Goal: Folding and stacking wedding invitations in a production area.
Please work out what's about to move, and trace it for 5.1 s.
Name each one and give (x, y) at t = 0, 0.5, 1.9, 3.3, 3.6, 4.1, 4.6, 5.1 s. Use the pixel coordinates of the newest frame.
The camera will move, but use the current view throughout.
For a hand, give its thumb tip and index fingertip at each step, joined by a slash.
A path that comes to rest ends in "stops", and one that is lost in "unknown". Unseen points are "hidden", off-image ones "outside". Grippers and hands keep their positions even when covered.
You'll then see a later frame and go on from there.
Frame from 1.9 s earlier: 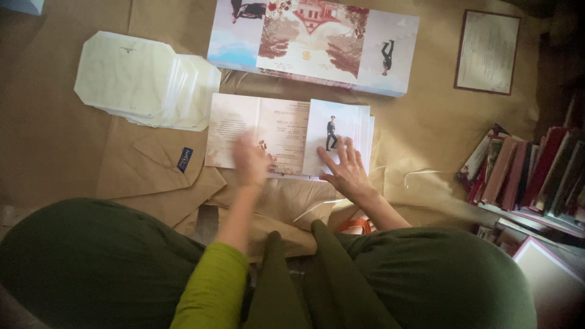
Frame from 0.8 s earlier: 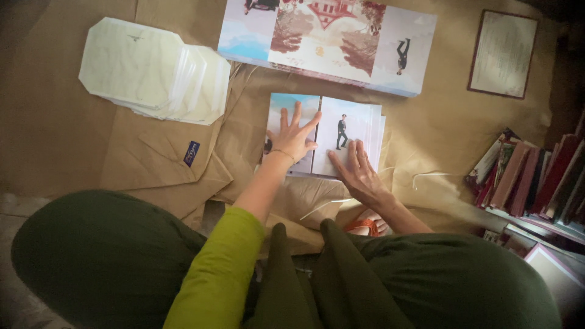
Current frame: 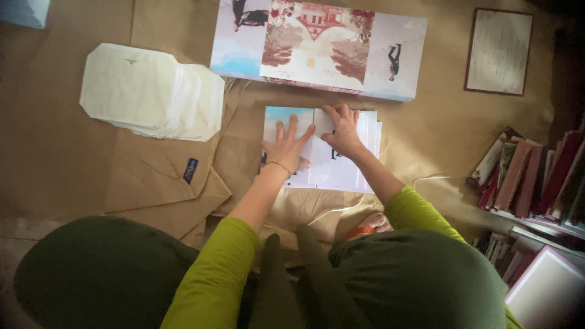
gatefold wedding invitation: (317, 44) (317, 44) (317, 44) (317, 44) (317, 44) (312, 41) (306, 37) (303, 23)
left hand: (309, 168)/(315, 127) (315, 168)/(296, 116) (313, 159)/(306, 122) (318, 162)/(289, 127) (319, 168)/(291, 132) (319, 169)/(294, 134) (321, 181)/(310, 141) (323, 193)/(313, 144)
right hand: (323, 139)/(324, 109) (319, 150)/(338, 110) (319, 169)/(327, 134) (342, 168)/(356, 162) (375, 94)/(399, 63) (379, 90)/(409, 69) (369, 86)/(377, 65) (392, 73)/(389, 64)

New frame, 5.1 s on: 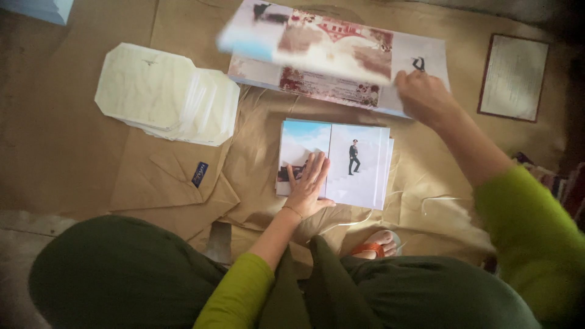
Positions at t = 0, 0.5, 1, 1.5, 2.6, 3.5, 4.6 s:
gatefold wedding invitation: (334, 48) (345, 156) (337, 151) (331, 150) (334, 153) (334, 159) hidden
gatefold wedding invitation: (331, 88) (331, 88) (331, 88) (331, 88) (331, 88) (331, 88) (311, 153)
left hand: (334, 208)/(327, 159) (346, 208)/(352, 197) (344, 197)/(357, 175) (308, 167)/(307, 153) (329, 165)/(336, 133) (329, 168)/(335, 135) (343, 196)/(341, 189)
right hand: (412, 93)/(409, 84) (422, 148)/(406, 130) (418, 161)/(441, 152) (346, 177)/(350, 145) (346, 190)/(355, 155) (385, 147)/(396, 123) (409, 186)/(413, 186)

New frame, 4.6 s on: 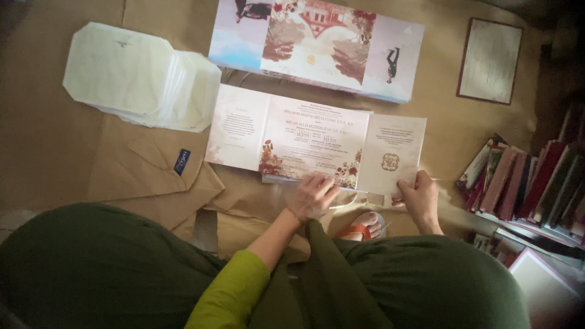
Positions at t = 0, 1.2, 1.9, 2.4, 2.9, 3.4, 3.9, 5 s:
gatefold wedding invitation: (314, 143) (314, 147) (319, 144) (321, 164) hidden hidden hidden hidden
stack of folded wedding invitations: (316, 151) (316, 151) (312, 148) (312, 166) (367, 161) (375, 154) (396, 169) (385, 184)
left hand: (337, 193)/(335, 186) (316, 151)/(306, 121) (309, 156)/(267, 122) (286, 149)/(284, 146) (335, 177)/(334, 154) (337, 161)/(341, 124) (355, 191)/(348, 157) (393, 235)/(394, 204)
right hand: (401, 181)/(405, 180) (324, 192)/(335, 154) (336, 170)/(370, 146) (350, 180)/(357, 166) (403, 178)/(412, 163) (396, 179)/(402, 162) (404, 188)/(417, 156) (408, 198)/(381, 197)

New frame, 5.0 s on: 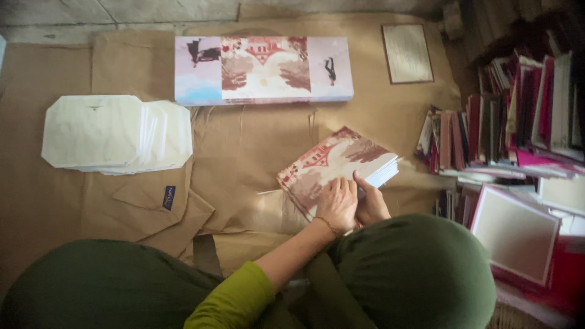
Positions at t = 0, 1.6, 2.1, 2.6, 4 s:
stack of folded wedding invitations: (338, 172) outside outside hidden hidden
gatefold wedding invitation: (265, 68) (265, 68) (265, 68) (265, 68) (284, 84)
right hand: (358, 177)/(338, 183) outside unknown

